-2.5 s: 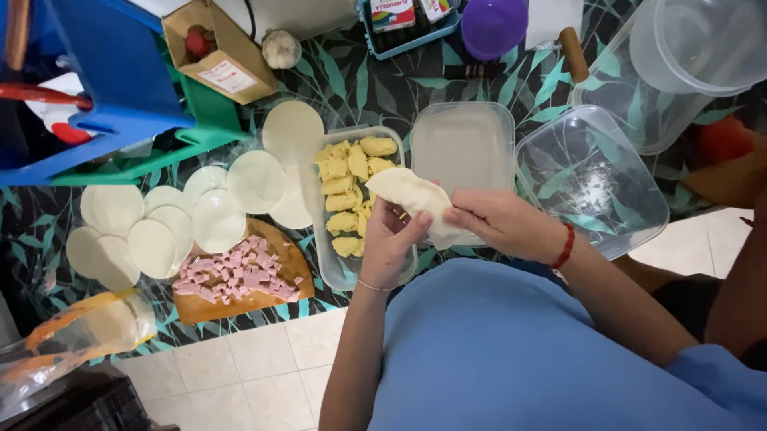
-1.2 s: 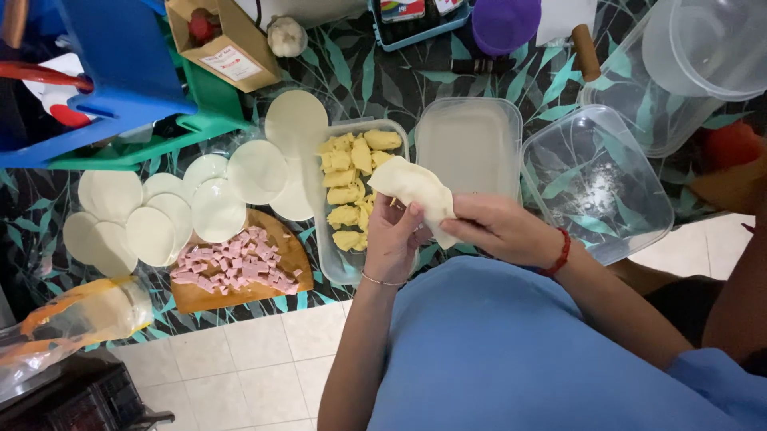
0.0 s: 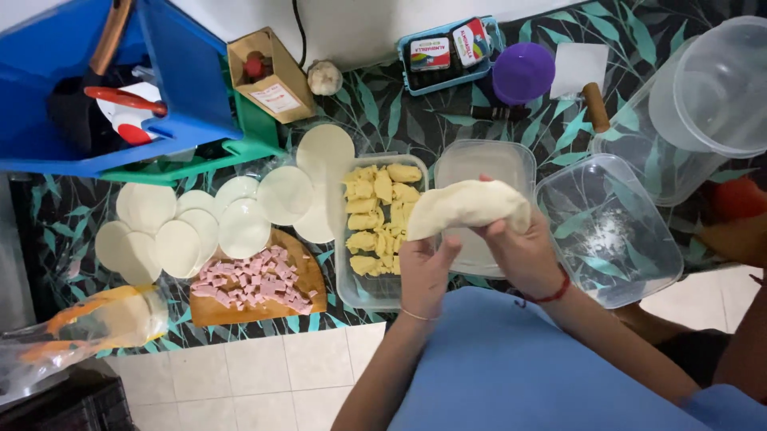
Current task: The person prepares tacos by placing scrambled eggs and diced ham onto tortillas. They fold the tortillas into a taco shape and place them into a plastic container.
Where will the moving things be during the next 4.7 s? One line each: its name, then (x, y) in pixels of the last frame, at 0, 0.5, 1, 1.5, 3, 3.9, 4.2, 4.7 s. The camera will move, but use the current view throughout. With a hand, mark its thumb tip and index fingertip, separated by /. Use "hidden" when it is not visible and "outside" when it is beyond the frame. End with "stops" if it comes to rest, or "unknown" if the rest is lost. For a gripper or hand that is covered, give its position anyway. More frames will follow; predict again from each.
folded dough empanada: (467, 204) (486, 204) (488, 206) (485, 206) (486, 203) (478, 207) stops
left hand: (464, 233)/(447, 204) (441, 225)/(428, 211) (432, 229)/(425, 227) (425, 220)/(422, 217) (445, 208)/(433, 209) (456, 219)/(447, 208) (448, 205)/(439, 208) (453, 197)/(438, 203)
right hand: (492, 223)/(483, 176) (515, 221)/(507, 175) (515, 221)/(506, 178) (505, 220)/(497, 178) (476, 223)/(476, 168) (486, 213)/(460, 181) (485, 207)/(465, 174) (478, 209)/(465, 179)

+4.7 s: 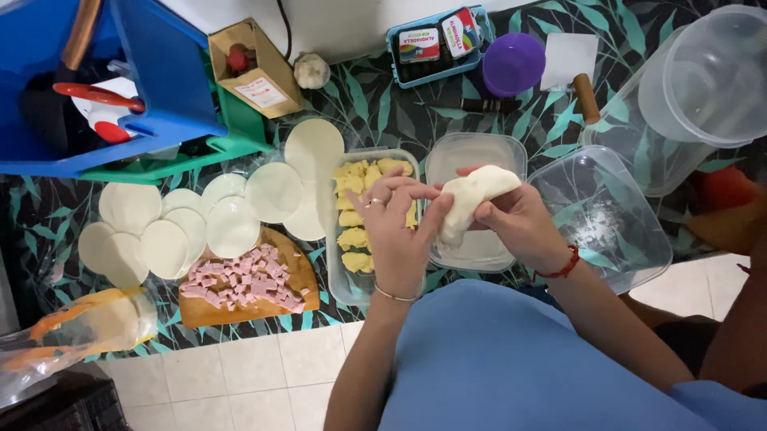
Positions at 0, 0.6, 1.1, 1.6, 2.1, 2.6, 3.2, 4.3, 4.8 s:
folded dough empanada: (473, 198) (470, 199) (466, 202) (460, 211) (461, 217) (459, 222) (460, 237) (454, 243) (387, 174)
left hand: (450, 194)/(435, 200) (452, 191)/(438, 199) (455, 195)/(440, 195) (456, 203)/(441, 201) (457, 214)/(439, 204) (442, 211)/(433, 212) (457, 220)/(446, 207) (455, 220)/(430, 203) (393, 193)/(375, 157)
right hand: (475, 205)/(461, 174) (468, 200)/(458, 183) (469, 198)/(456, 189) (463, 210)/(456, 197) (461, 223)/(454, 208) (462, 225)/(453, 213) (459, 237)/(451, 232) (445, 232)/(441, 230) (415, 61)/(398, 35)

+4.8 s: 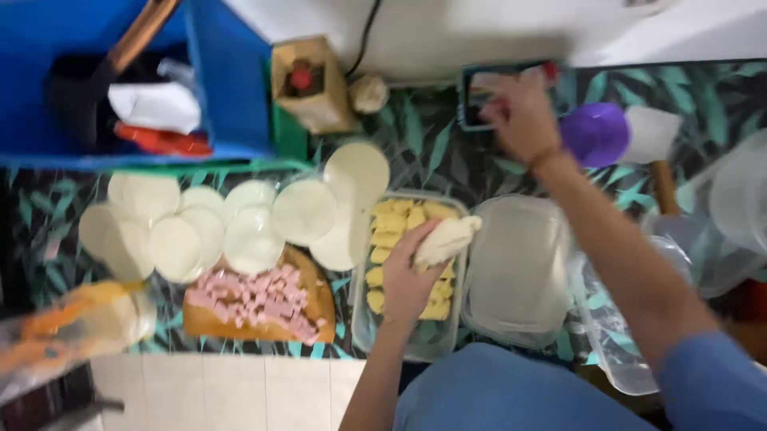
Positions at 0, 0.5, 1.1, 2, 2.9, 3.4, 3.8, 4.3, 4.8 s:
folded dough empanada: (445, 241) (434, 243) (430, 251) (446, 247) (454, 253) (454, 255) (451, 252) stops
small ink pad with colorful label: (489, 96) (472, 122) (461, 157) (444, 161) stops
small ink pad with colorful label: (545, 77) (545, 77) (545, 77) (535, 79) (618, 104) stops
left hand: (446, 260)/(436, 221) (451, 257)/(434, 224) (443, 266)/(425, 233) (453, 265)/(444, 229) (430, 249)/(447, 236) (430, 245)/(450, 237) (411, 243)/(445, 233) (413, 242)/(447, 234) (437, 253)/(445, 233)
right hand: (487, 112)/(478, 83) (464, 144)/(475, 107) (460, 164)/(462, 142) (532, 88)/(558, 69) (519, 106)/(515, 117) (537, 103)/(528, 99) (556, 92)/(550, 91) (532, 112)/(540, 87) (472, 114)/(475, 101)

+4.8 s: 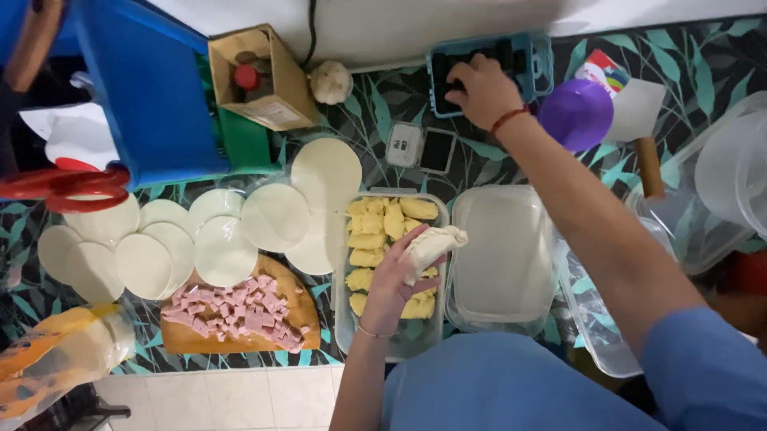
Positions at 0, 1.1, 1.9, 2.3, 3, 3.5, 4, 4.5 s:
folded dough empanada: (431, 248) (412, 245) (405, 234) (410, 243) (470, 256) (479, 258) (471, 287) (523, 235)
small dark stamp: hidden (437, 145) (408, 242) (444, 146) stops
clear plastic separator film: hidden hidden hidden (261, 229) (267, 223) (343, 310) (483, 327) (525, 271)
left hand: (415, 255)/(425, 230) (425, 264)/(404, 227) (427, 254)/(400, 218) (422, 268)/(396, 223) (321, 219)/(302, 205) (310, 276)/(321, 276) (494, 338)/(503, 292) (494, 328)/(452, 264)
right hand: (449, 93)/(451, 78) (437, 152)/(435, 153) (426, 246)/(420, 253) (439, 150)/(436, 137) (445, 287)/(461, 248) (458, 294)/(478, 244) (475, 329)/(479, 286) (529, 246)/(526, 234)

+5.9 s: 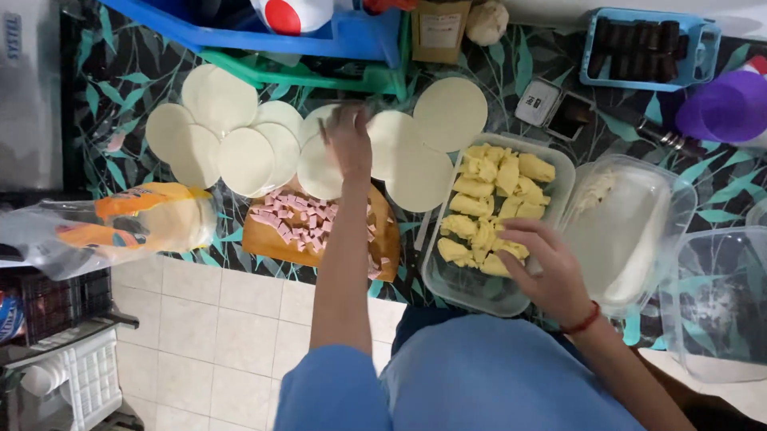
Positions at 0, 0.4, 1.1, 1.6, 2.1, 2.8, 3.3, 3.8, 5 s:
round dough disc: (391, 145) (417, 192) (438, 228) (381, 293) (411, 312) (343, 281) (313, 275) (334, 265) (336, 270)
chunk of yellow filling: (497, 266) hidden hidden (504, 253) (502, 265) (328, 288) (296, 282) (316, 273) (318, 279)
pinch of diced ham: hidden hidden hidden hidden hidden (348, 259) (348, 259) (361, 252) (371, 248)
left hand: (362, 108)/(360, 110) (409, 179)/(404, 168) (408, 190)/(418, 168) (362, 280)/(392, 248) (345, 308)/(367, 279) (269, 295)/(286, 276) (261, 306)/(277, 289) (281, 283)/(299, 269) (289, 271)/(307, 259)
right hand: (501, 249)/(496, 231) (426, 191)/(427, 175) (450, 264)/(437, 236) (486, 254)/(491, 248) (497, 277)/(497, 262) (364, 265)/(364, 256) (367, 255)/(363, 226) (365, 252)/(367, 241) (378, 250)/(380, 239)

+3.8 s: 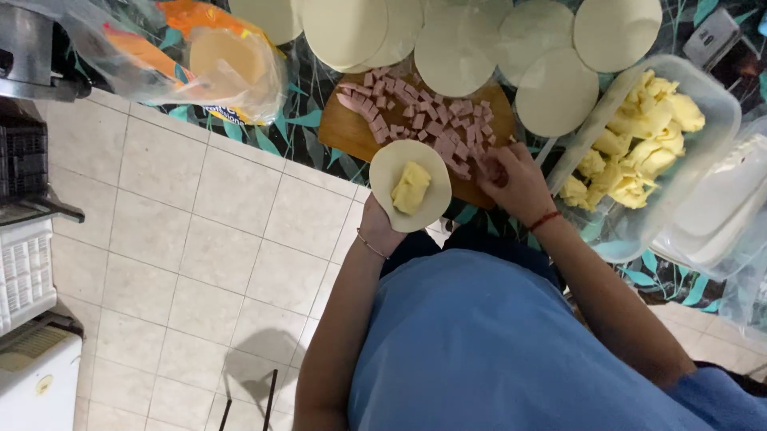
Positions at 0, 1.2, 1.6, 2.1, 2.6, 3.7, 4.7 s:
round dough disc: (410, 184) (413, 190) (429, 193) (428, 196) (424, 194) (406, 194) (415, 192)
chunk of yellow filling: (411, 188) (414, 195) (426, 198) (429, 208) (422, 210) (410, 197) (419, 200)
pinch of diced ham: (491, 171) (485, 170) (477, 172) (413, 201) (412, 202) (396, 194) (402, 197)
pinch of diced ham: hidden hidden hidden hidden hidden (479, 155) (419, 179)
left hand: (366, 192)/(393, 179) (380, 180)/(409, 169) (387, 187)/(410, 172) (395, 192)/(411, 174) (396, 170)/(426, 159) (381, 187)/(374, 193) (377, 184)/(393, 184)
right hand: (481, 173)/(491, 160) (482, 175)/(489, 162) (451, 176)/(462, 165) (428, 192)/(406, 188) (411, 189)/(407, 168) (494, 144)/(492, 128) (423, 173)/(414, 156)

